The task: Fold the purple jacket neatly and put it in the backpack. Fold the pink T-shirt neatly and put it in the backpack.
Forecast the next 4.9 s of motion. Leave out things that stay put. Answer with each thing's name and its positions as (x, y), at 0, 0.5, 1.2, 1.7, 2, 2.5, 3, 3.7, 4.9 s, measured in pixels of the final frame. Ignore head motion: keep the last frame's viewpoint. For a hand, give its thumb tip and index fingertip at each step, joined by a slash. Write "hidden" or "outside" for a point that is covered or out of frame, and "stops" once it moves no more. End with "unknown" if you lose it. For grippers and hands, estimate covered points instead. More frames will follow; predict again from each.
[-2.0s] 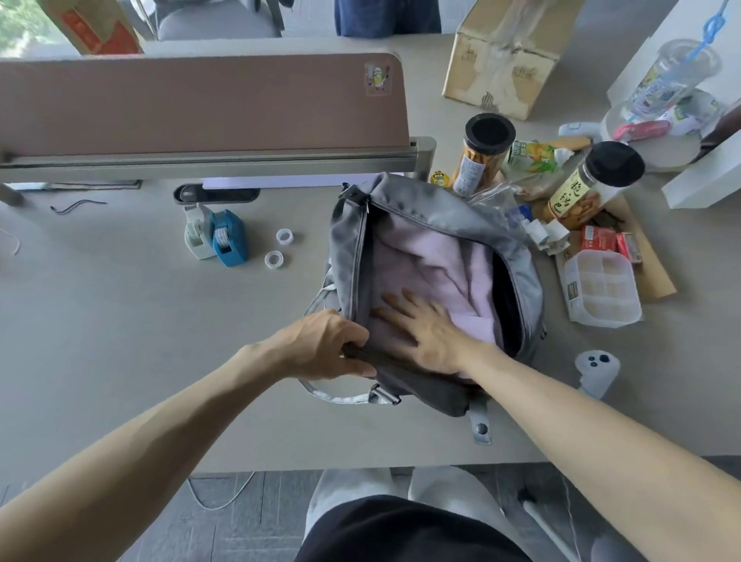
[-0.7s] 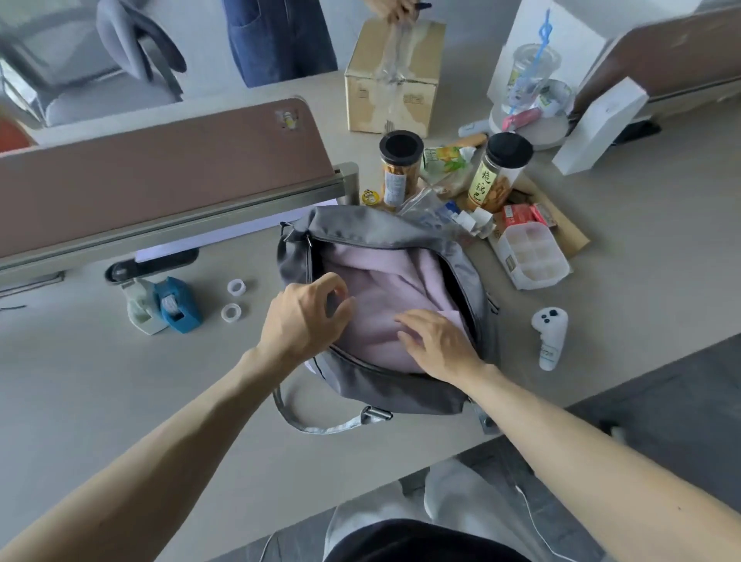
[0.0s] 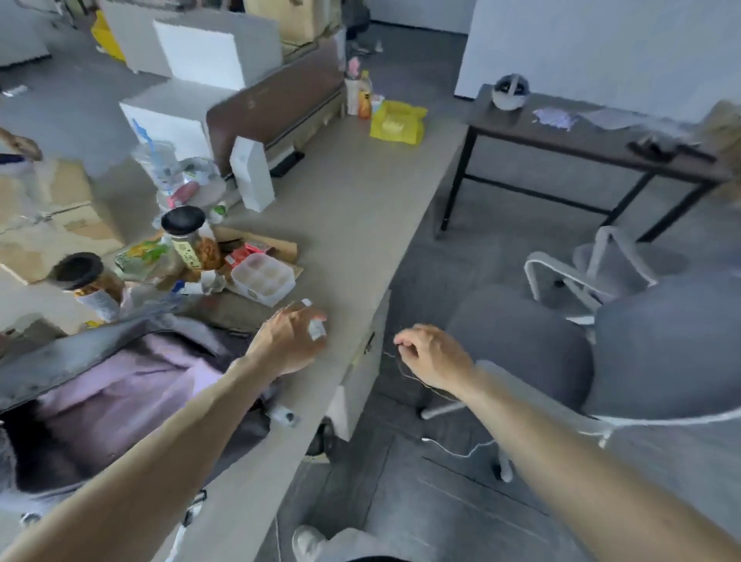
left hand: (327, 334)/(324, 319) (670, 431)/(651, 405) outside outside outside outside outside outside outside
right hand: (402, 343)/(395, 340) outside outside outside outside outside outside outside outside

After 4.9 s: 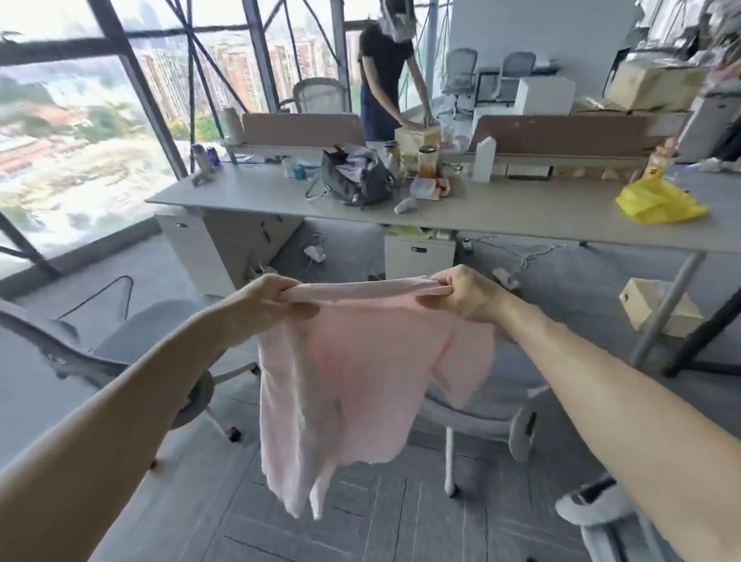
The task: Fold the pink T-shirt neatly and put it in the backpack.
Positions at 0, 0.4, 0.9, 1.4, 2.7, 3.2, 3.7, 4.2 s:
pink T-shirt: (359, 371) (269, 331) (255, 249) (234, 209) (249, 166) (241, 175) (236, 184) (240, 193)
left hand: (322, 315)/(311, 315) (239, 258)/(246, 266) (228, 188)/(230, 194) (230, 161)/(234, 159) (213, 144)/(214, 150) (211, 147)/(210, 152) (217, 158)/(217, 159) (226, 166)/(227, 169)
right hand: (413, 297)/(435, 307) (318, 242)/(330, 248) (237, 182)/(238, 190) (235, 165)/(225, 163) (279, 136)/(272, 135) (275, 149)/(271, 149) (271, 158)/(269, 160) (276, 164)/(276, 166)

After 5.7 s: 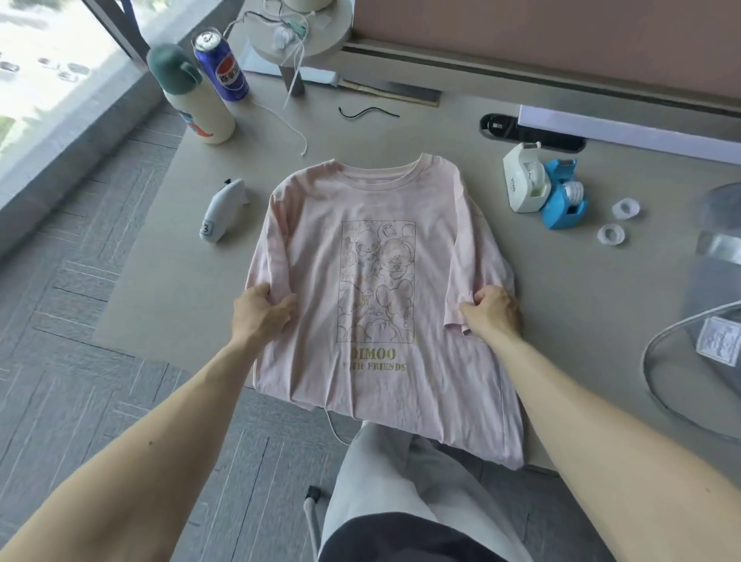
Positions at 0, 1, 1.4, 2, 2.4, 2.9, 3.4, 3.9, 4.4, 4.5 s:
pink T-shirt: (377, 304) (378, 296) (377, 300) (379, 292) (384, 291) (382, 289) (383, 293) (381, 305) (384, 337) (385, 349)
left hand: (292, 299)/(280, 310) (246, 157)/(258, 177) (324, 262)/(325, 248) (298, 242)/(303, 220) (309, 214)/(304, 204) (293, 225)/(291, 199) (318, 273)/(308, 241) (288, 374)/(263, 374) (295, 429)/(292, 421) (293, 437)/(293, 439)
right hand: (466, 301)/(471, 307) (545, 166)/(555, 148) (414, 201)/(412, 185) (462, 276)/(460, 252) (440, 218)/(431, 194) (468, 214)/(473, 194) (436, 277)/(441, 248) (477, 391)/(513, 377) (506, 425)/(530, 450) (512, 428)/(530, 449)

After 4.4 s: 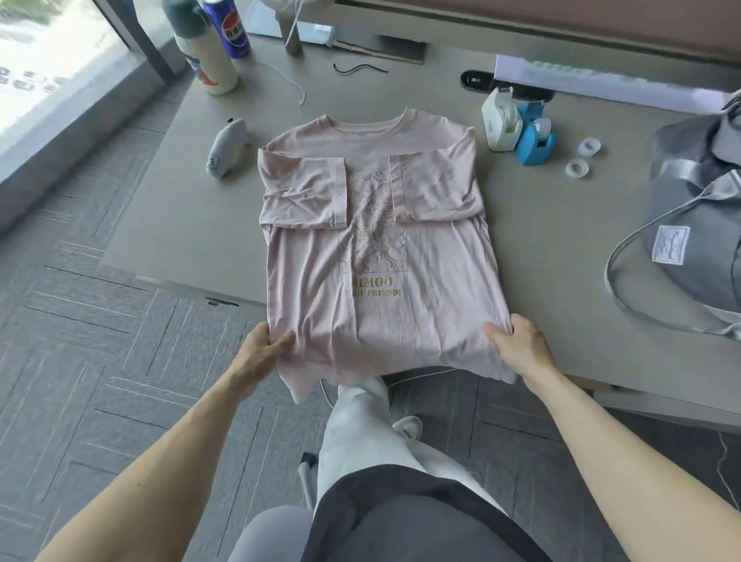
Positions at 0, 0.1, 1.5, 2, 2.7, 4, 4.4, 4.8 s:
pink T-shirt: (377, 246) (379, 254) (377, 182) (371, 182) (369, 183) (427, 240) (479, 215) (483, 238)
left hand: (296, 332)/(293, 331) (295, 332)/(295, 344) (258, 176)/(270, 156) (271, 140)/(271, 160) (273, 146)/(258, 161) (363, 250)/(357, 218) (502, 243)/(482, 181) (504, 293)/(510, 268)
right hand: (488, 323)/(509, 339) (493, 323)/(509, 340) (490, 139)/(487, 131) (466, 144)/(457, 126) (457, 137)/(477, 126) (470, 271)/(482, 243) (529, 234)/(493, 238) (517, 290)/(524, 293)

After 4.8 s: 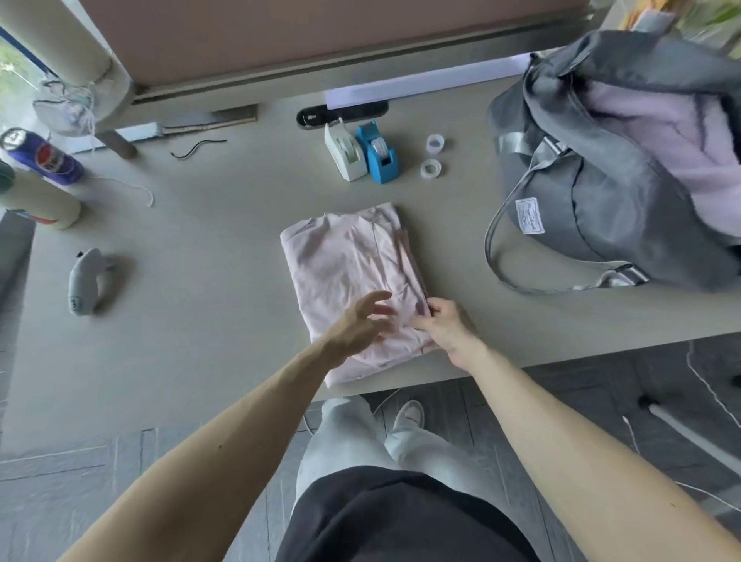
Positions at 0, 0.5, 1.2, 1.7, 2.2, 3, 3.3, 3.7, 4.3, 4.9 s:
pink T-shirt: (353, 284) (361, 290) (352, 292) (408, 279) outside outside (715, 152) (709, 148) (729, 144) (698, 147)
gray backpack: (625, 162) (625, 162) (625, 162) (625, 162) (625, 162) (625, 162) (625, 162) (625, 162) (608, 194) (633, 172)
left hand: (390, 330)/(392, 299) (336, 322)/(309, 305) (331, 304)/(331, 295) (384, 302)/(382, 262) (688, 324)/(675, 247) (713, 152)/(684, 40) (662, 171)/(633, 103) (661, 162)/(617, 126) (737, 145)/(696, 78) (713, 137)/(648, 93)
right hand: (401, 322)/(411, 320) (426, 326)/(442, 314) (375, 288)/(415, 283) (438, 285)/(443, 253) outside outside (707, 143)/(694, 111) (709, 135)/(698, 134) outside/(732, 27) outside

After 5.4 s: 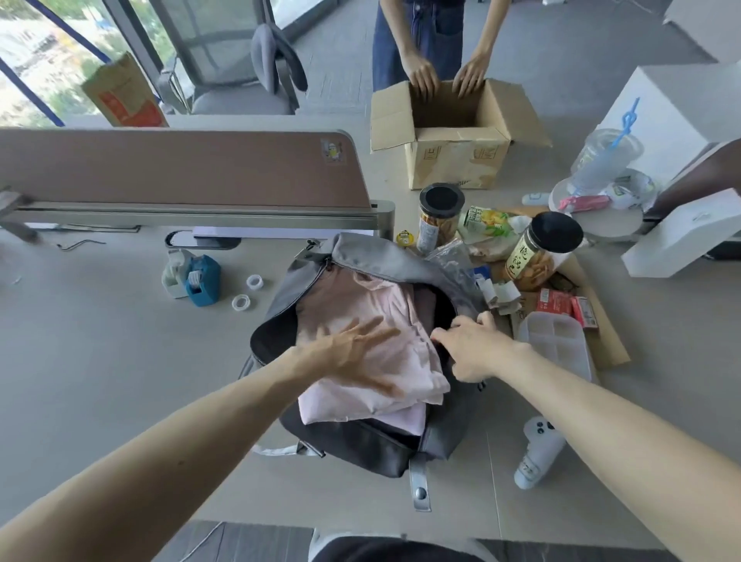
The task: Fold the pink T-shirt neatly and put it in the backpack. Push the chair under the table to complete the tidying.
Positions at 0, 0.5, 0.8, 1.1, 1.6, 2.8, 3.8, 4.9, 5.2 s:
pink T-shirt: (368, 348) (365, 343) (365, 344) (360, 351) (364, 344) (389, 347) stops
gray backpack: (368, 353) (366, 352) (364, 355) (368, 361) (371, 349) (385, 345) stops
left hand: (397, 392)/(398, 327) (416, 402)/(413, 343) (415, 407)/(411, 345) (344, 407)/(341, 343) (287, 404)/(273, 404) (373, 357)/(368, 348) unknown
right hand: (469, 363)/(446, 350) (464, 411)/(467, 408) (459, 410)/(464, 409) (396, 393)/(414, 392) (314, 402)/(305, 357) (397, 342)/(410, 323) unknown

